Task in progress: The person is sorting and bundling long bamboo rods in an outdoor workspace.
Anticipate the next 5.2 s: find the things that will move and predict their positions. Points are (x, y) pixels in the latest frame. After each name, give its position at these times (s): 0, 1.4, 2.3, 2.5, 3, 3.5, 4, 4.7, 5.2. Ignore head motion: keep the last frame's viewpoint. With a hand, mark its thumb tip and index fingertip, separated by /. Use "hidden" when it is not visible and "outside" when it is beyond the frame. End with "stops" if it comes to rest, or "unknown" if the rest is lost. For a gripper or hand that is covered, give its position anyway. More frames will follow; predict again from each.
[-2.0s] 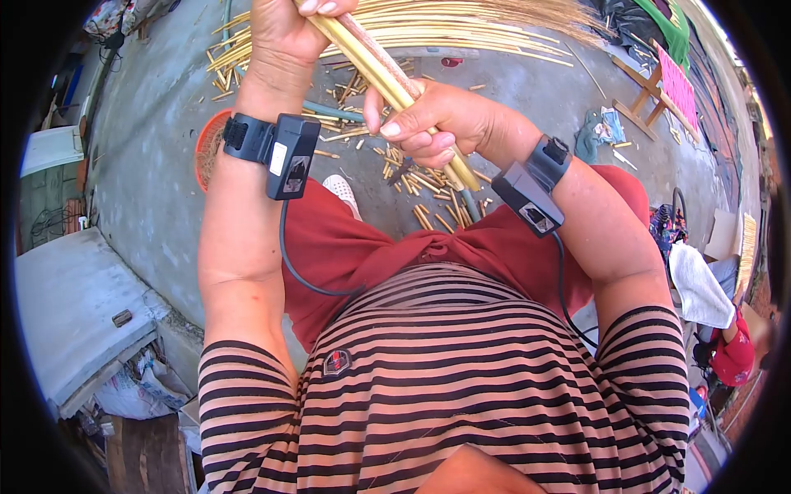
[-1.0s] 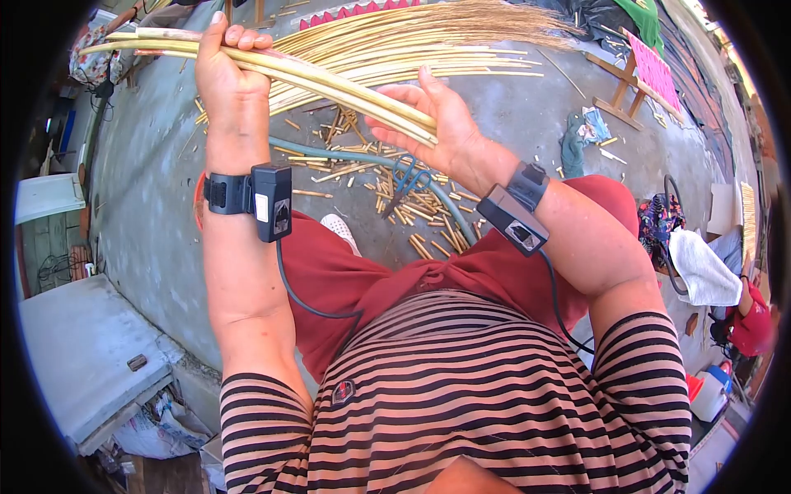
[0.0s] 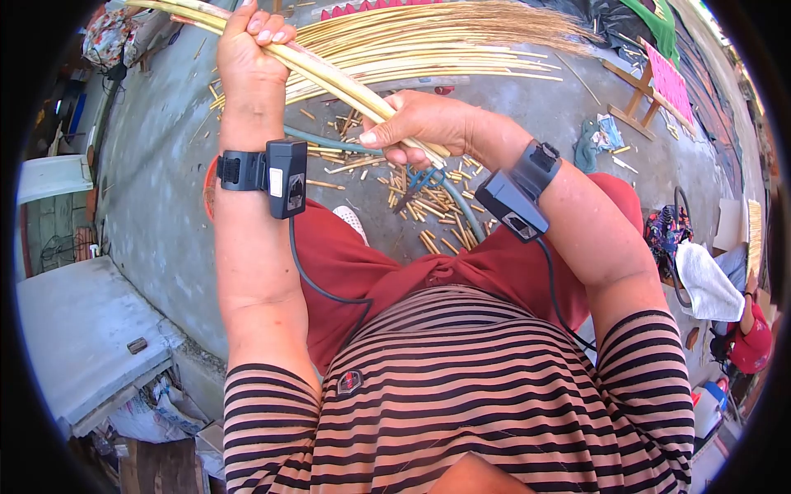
bundle of bamboo rods: (287, 54) (300, 43) (310, 65) (307, 60) (275, 56) (210, 86) (244, 46) (250, 51) (220, 51)
left hand: (250, 0)/(241, 27) outside/(300, 11) (281, 5)/(284, 21) (283, 7)/(286, 20) (263, 7)/(265, 28) (212, 48)/(217, 61) (253, 8)/(267, 47) (224, 9)/(231, 27) (200, 10)/(207, 25)
right hand: (360, 141)/(370, 145) (378, 151)/(399, 152) (376, 123)/(384, 158) (377, 128)/(388, 155) (372, 160)/(391, 158) (346, 170)/(352, 162) (371, 152)/(376, 144) (388, 129)/(388, 116) (376, 135)/(374, 121)

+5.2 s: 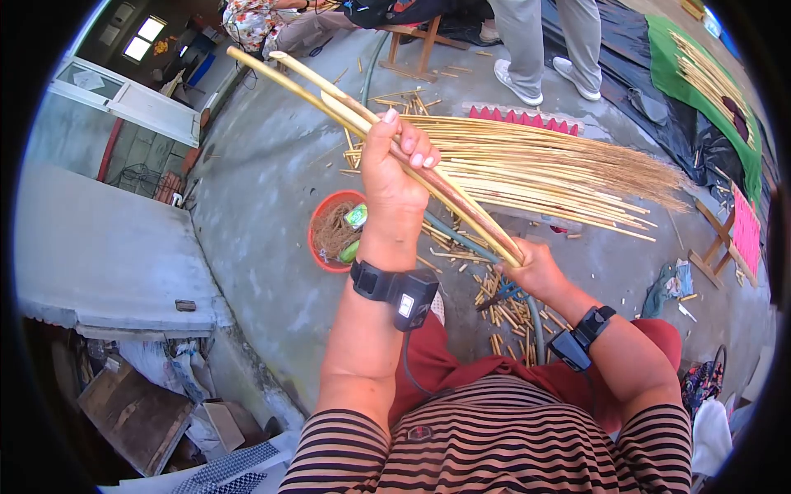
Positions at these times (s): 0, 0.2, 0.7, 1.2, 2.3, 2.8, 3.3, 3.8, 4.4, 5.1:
bundle of bamboo rods: (393, 148) (394, 152) (410, 185) (460, 188) (689, 186) (676, 191) (565, 203) (554, 214) (609, 191) (648, 185)
single pale bamboo rod: hidden hidden hidden hidden hidden hidden (516, 207) (549, 229) hidden hidden
left hand: (390, 110)/(395, 130) (370, 102)/(380, 121) (366, 112)/(369, 141) (451, 116)/(441, 153) (508, 178)/(511, 174) (503, 155)/(505, 152) (528, 171)/(530, 175) (525, 179)/(534, 189) (508, 193)/(540, 216) (519, 192)/(567, 204)
right hand: (496, 267)/(498, 252) (485, 289)/(485, 275) (487, 298)/(491, 287) (485, 276)/(490, 264) (681, 156)/(679, 165) (683, 156)/(670, 156) (550, 189)/(538, 192) (551, 181)/(537, 179) (609, 165)/(610, 159) (637, 168)/(633, 168)

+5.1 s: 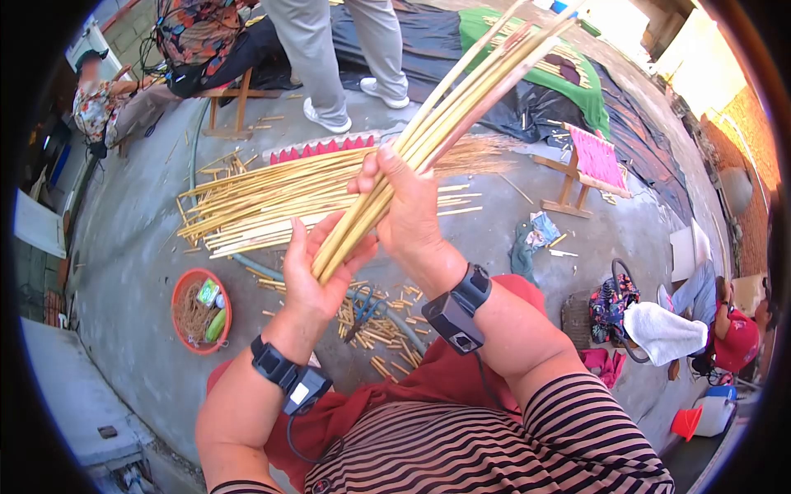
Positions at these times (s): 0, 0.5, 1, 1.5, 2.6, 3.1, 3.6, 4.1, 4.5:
bundle of bamboo rods: (414, 158) (280, 213) (277, 216) (265, 223) (423, 154) (414, 165) (421, 170) (391, 190) (343, 226)
single tan bamboo rod: hidden hidden hidden hidden hidden hidden (325, 221) (269, 150) (310, 229)
left hand: (292, 219)/(344, 212) (243, 189)/(299, 150) (284, 185)/(288, 194) (254, 214)/(284, 183) (302, 228)/(301, 221) (313, 233)/(313, 221) (311, 225)/(311, 220) (269, 166)/(265, 160) (292, 170)/(298, 169)
right hand: (383, 148)/(383, 150) (301, 300)/(304, 294) (302, 308)/(310, 303) (302, 311)/(315, 306) (377, 160)/(386, 161) (366, 172)/(377, 175) (377, 173)/(387, 174) (360, 194)/(364, 197) (314, 230)/(316, 227)

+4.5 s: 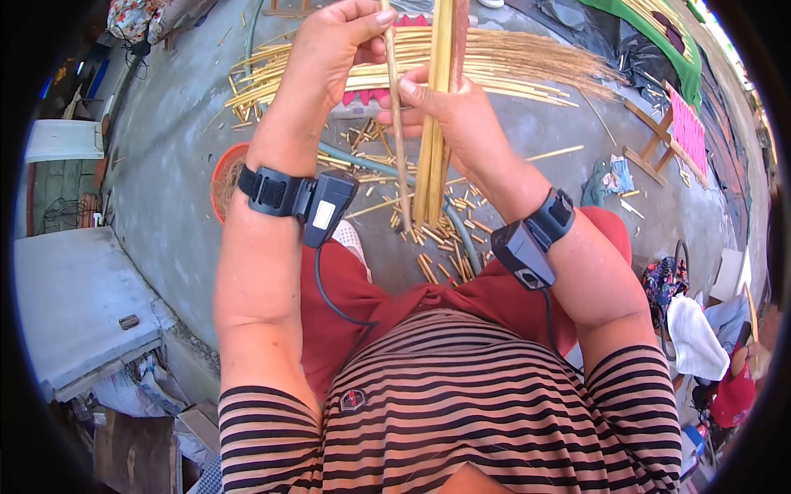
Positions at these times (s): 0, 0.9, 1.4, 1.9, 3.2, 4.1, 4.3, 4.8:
bundle of bamboo rods: (442, 86) (654, 159) (673, 143) (652, 127) (498, 93) (487, 36) (486, 33) (523, 54)
single thin yellow bamboo rod: (476, 177) (461, 229) (482, 147) (410, 79) (427, 112) hidden hidden hidden
left hand: (384, 14)/(390, 16) (430, 233)/(430, 231) (436, 148)/(439, 145) (355, 91)/(354, 85) (409, 89)/(422, 94) (333, 76)/(400, 79) (339, 73)/(402, 75) (335, 64)/(416, 58)
right hand: (404, 83)/(406, 83) (655, 122)/(649, 118) (675, 116)/(667, 111) (654, 99)/(643, 94) (477, 70)/(476, 66) (478, 8)/(476, 7) (454, 10)/(456, 7) (488, 29)/(483, 17)

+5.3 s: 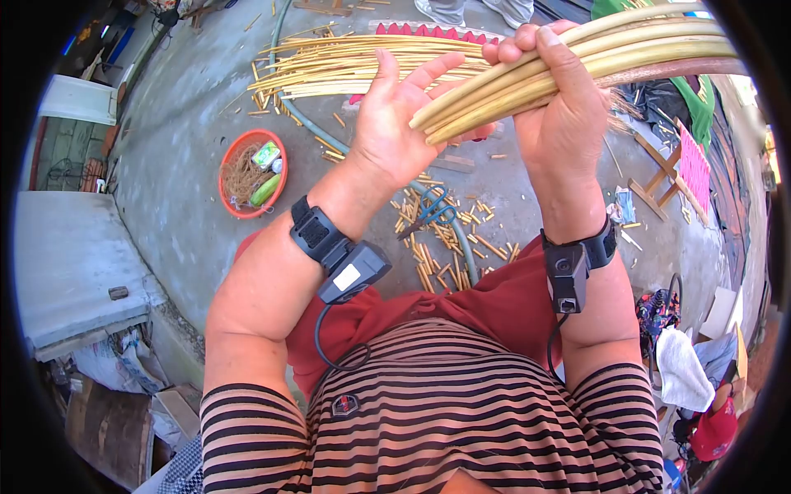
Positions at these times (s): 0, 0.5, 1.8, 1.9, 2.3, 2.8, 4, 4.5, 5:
bundle of bamboo rods: (562, 64) (556, 71) (581, 92) (581, 92) (572, 82) (439, 72) (340, 83) (372, 93) (256, 70)
left hand: (381, 48)/(467, 59) (417, 71)/(469, 86) (381, 44)/(463, 49) (382, 43)/(467, 47) (392, 56)/(482, 65) (385, 26)/(465, 12) (341, 19)/(329, 37) (356, 23)/(373, 39) (227, 22)/(227, 47)
right hand: (551, 36)/(550, 31) (526, 45)/(523, 47) (541, 61)/(558, 61) (540, 59)/(557, 61) (533, 57)/(542, 62) (399, 156)/(413, 146) (376, 196)/(390, 185) (385, 207)/(397, 196) (474, 102)/(435, 110)

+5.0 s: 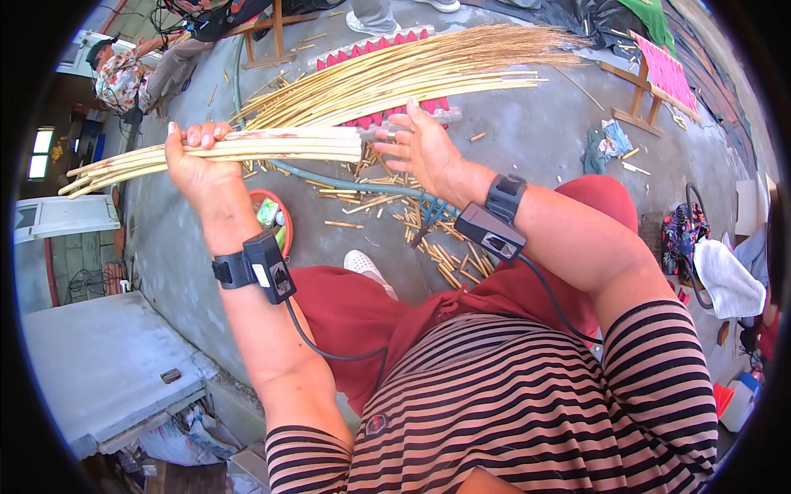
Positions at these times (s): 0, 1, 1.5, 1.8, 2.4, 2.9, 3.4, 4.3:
bundle of bamboo rods: (216, 148) (219, 142) (218, 133) (244, 131) (288, 129) (292, 116) (264, 103) (230, 129)
left hand: (177, 119)/(186, 139) (183, 116)/(195, 135) (188, 100)/(195, 122) (222, 92)/(225, 111) (268, 80)/(269, 99) (289, 76)/(293, 94) (285, 81)/(288, 86) (203, 106)/(201, 101)
right hand: (411, 99)/(386, 120) (403, 67)/(357, 90) (365, 78)/(326, 123) (327, 158)/(321, 200) (338, 203)/(348, 204) (354, 219)/(359, 214) (358, 220)/(376, 217) (386, 246)/(398, 231)

